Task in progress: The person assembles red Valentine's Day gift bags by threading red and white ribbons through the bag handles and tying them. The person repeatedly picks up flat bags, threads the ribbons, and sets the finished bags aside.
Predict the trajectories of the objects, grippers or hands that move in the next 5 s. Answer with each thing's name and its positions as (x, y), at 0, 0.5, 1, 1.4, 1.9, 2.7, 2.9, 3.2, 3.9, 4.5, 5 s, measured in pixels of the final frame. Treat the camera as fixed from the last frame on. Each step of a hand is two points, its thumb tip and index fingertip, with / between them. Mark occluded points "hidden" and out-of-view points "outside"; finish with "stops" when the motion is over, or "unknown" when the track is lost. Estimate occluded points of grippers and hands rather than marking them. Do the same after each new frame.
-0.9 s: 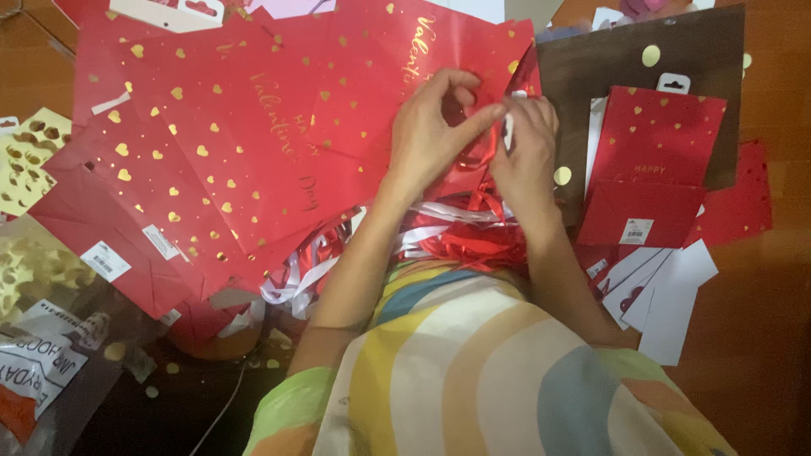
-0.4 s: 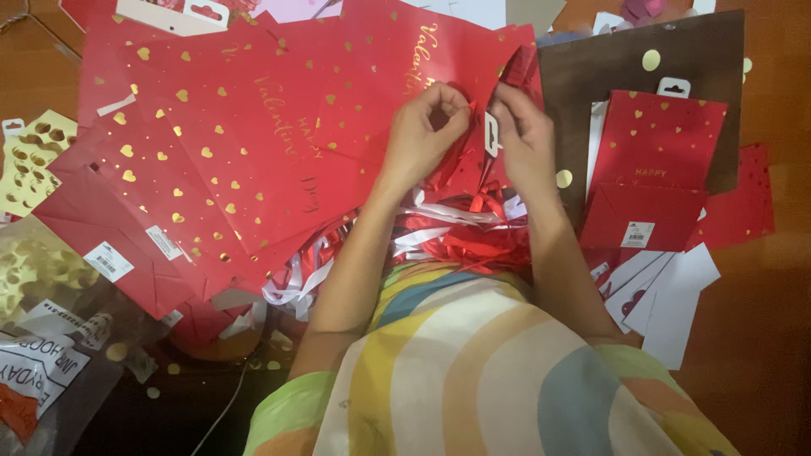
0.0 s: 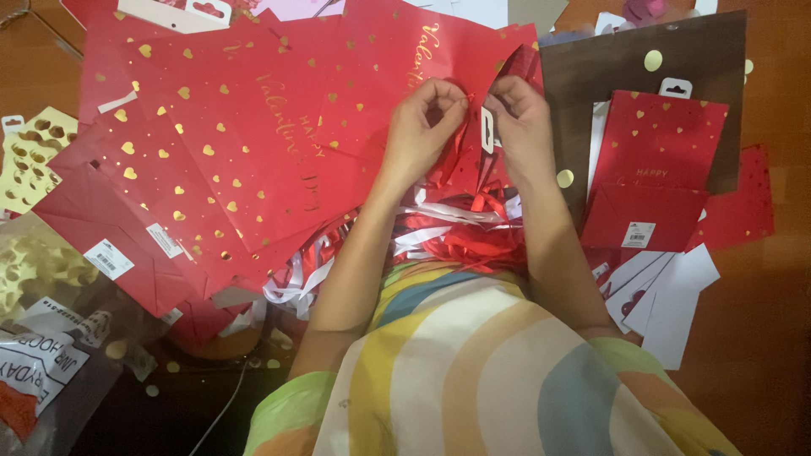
red satin ribbon: (456, 147) (455, 146) (467, 118) (471, 113) (471, 112) (474, 124) (473, 127) (456, 109) (456, 115) (454, 121) (448, 127)
left hand: (462, 101)/(461, 103) (462, 103)/(461, 103) (464, 106)/(467, 89) (465, 108)/(474, 78) (464, 105)/(475, 73) (485, 146)/(482, 89) (480, 148)/(479, 105) (473, 123)/(463, 92) (471, 131)/(477, 106) (473, 131)/(476, 110) (462, 121)/(478, 104)
right hand: (483, 96)/(483, 94) (490, 101)/(490, 98) (494, 88)/(492, 90) (505, 80)/(498, 76) (496, 96)/(496, 83) (522, 90)/(508, 79) (519, 98)/(506, 88) (493, 143)/(485, 117) (488, 140)/(481, 115) (490, 140)/(483, 118) (504, 129)/(493, 117)

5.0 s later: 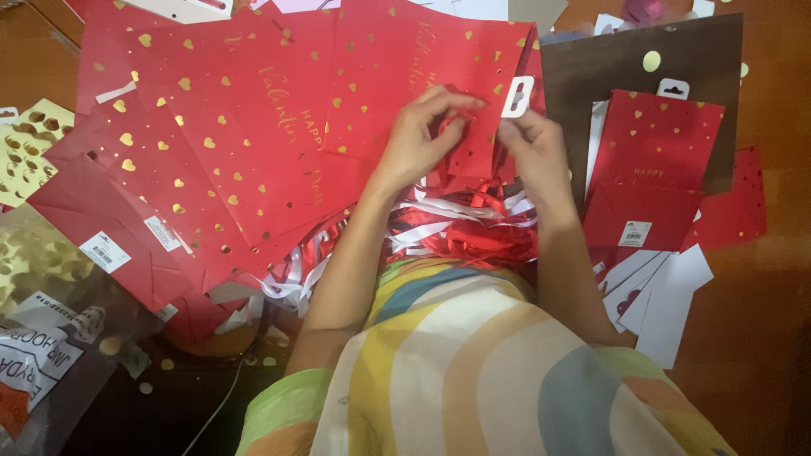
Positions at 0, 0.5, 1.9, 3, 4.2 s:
red Valentine's gift bag with gold hearts: (428, 91) (491, 73) (246, 79) stops
red gift bag with barcode label: hidden hidden (456, 110) (434, 110) (435, 115)
left hand: (463, 119)/(479, 103) (487, 244)/(512, 226) (460, 128)/(460, 106) (490, 117)/(467, 92) (500, 131)/(491, 127)
right hand: (503, 129)/(493, 117) (584, 110)/(590, 95) (512, 114)/(525, 91) (521, 106)/(527, 84) (513, 103)/(516, 102)

